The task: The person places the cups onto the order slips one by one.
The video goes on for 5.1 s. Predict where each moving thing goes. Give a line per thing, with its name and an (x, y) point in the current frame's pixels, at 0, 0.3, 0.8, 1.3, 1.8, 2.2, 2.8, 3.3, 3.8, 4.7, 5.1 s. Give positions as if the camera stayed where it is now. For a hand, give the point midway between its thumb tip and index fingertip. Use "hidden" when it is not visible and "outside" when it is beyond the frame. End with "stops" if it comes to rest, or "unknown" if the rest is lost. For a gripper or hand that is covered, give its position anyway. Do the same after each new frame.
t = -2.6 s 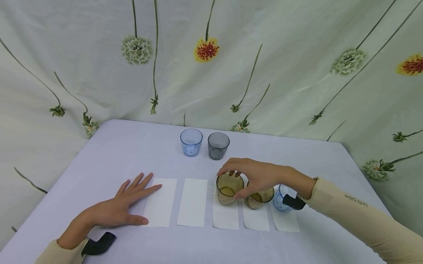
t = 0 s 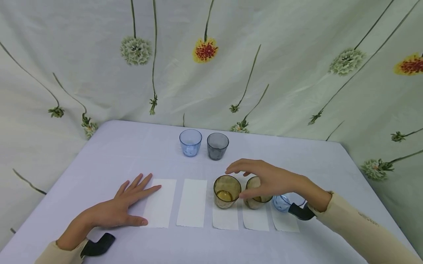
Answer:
right hand: (224, 184) (246, 176) (288, 176) (291, 184) (287, 187) stops

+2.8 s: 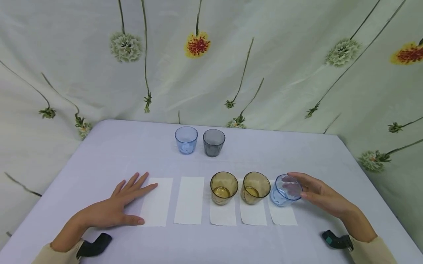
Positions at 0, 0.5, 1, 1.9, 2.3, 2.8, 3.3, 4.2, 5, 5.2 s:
left hand: (143, 202) (142, 199) (153, 182) (191, 147) (206, 134) (218, 136) stops

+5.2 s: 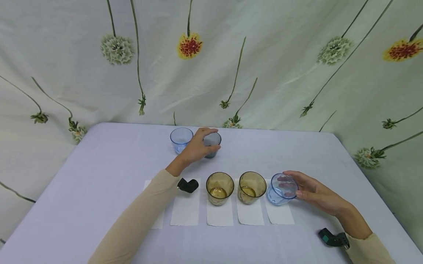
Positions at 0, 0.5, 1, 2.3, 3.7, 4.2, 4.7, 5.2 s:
grey glass cup: (211, 144) (211, 146) (209, 148) (194, 166) (188, 183) (187, 184) (189, 186) (189, 187)
left hand: (211, 139) (211, 140) (210, 141) (199, 161) (193, 180) (192, 181) (193, 184) (194, 184)

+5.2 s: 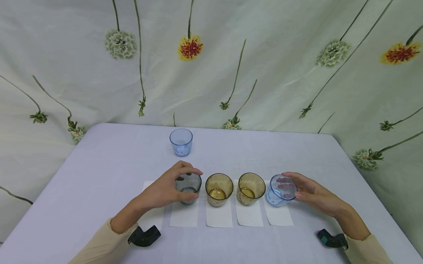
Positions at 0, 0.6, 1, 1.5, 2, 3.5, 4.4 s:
left hand: (193, 185) (192, 186) (192, 187) (193, 188) (193, 188) (174, 151) (171, 135)

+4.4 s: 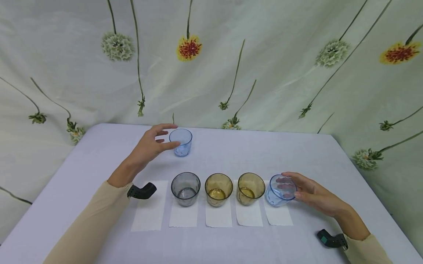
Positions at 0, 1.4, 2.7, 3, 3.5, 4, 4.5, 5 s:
blue glass cup: (180, 142) (180, 143) (180, 143) (180, 143) (176, 142) (170, 145) (166, 149) (164, 158)
left hand: (170, 136) (177, 137) (177, 136) (177, 136) (174, 135) (168, 137) (164, 143) (163, 153)

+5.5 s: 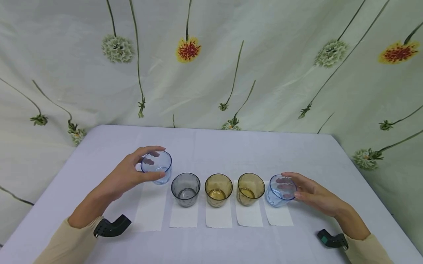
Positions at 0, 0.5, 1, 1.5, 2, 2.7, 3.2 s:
blue glass cup: (157, 167) (151, 180) (150, 187) (150, 191) (149, 191) stops
left hand: (157, 162) (151, 175) (151, 183) (151, 188) (149, 189) stops

